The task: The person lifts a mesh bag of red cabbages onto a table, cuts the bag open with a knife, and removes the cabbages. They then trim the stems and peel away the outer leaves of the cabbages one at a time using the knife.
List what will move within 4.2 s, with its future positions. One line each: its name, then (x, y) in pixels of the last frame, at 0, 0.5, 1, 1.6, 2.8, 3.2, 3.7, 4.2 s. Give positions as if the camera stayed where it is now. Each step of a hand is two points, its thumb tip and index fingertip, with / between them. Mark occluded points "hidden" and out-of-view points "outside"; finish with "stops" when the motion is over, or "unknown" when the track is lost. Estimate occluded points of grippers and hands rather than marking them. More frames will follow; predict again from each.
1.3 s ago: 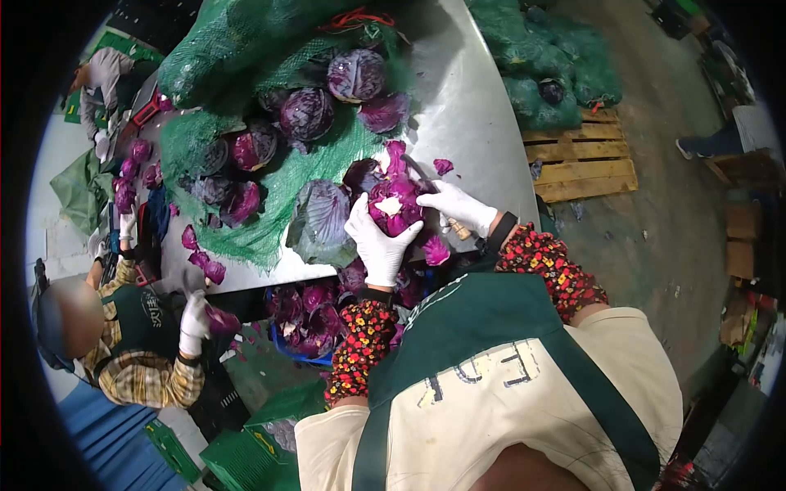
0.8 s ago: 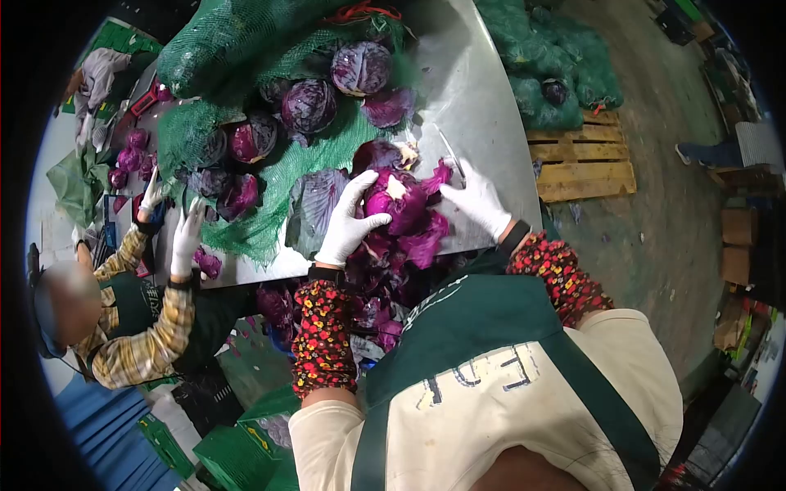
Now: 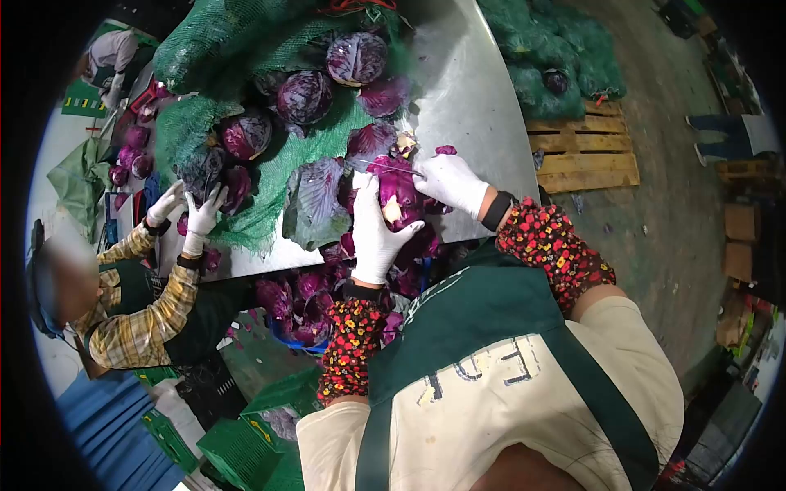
red cabbage: (395, 196) (383, 206) (347, 222) (323, 219) (335, 225) (342, 238) (233, 221) (184, 200)
curved knife: (403, 171) (401, 149) (400, 129) (365, 143) (348, 165) (356, 158) (392, 146) (431, 147)
large purple cabbage leaf: hidden hidden (390, 182) (358, 178) stops
left hand: (416, 224)/(374, 179) (409, 230)/(354, 200) (370, 244)/(315, 213) (287, 255)/(308, 213) (293, 243)/(333, 213) (343, 270)/(326, 226) (265, 231)/(211, 215) (184, 200)/(169, 200)
right hand: (416, 182)/(421, 175) (394, 182)/(398, 148) (394, 169)/(406, 150) (370, 179)/(374, 157) (348, 203)/(348, 193) (358, 194)/(365, 199) (385, 177)/(383, 184) (424, 170)/(420, 176)

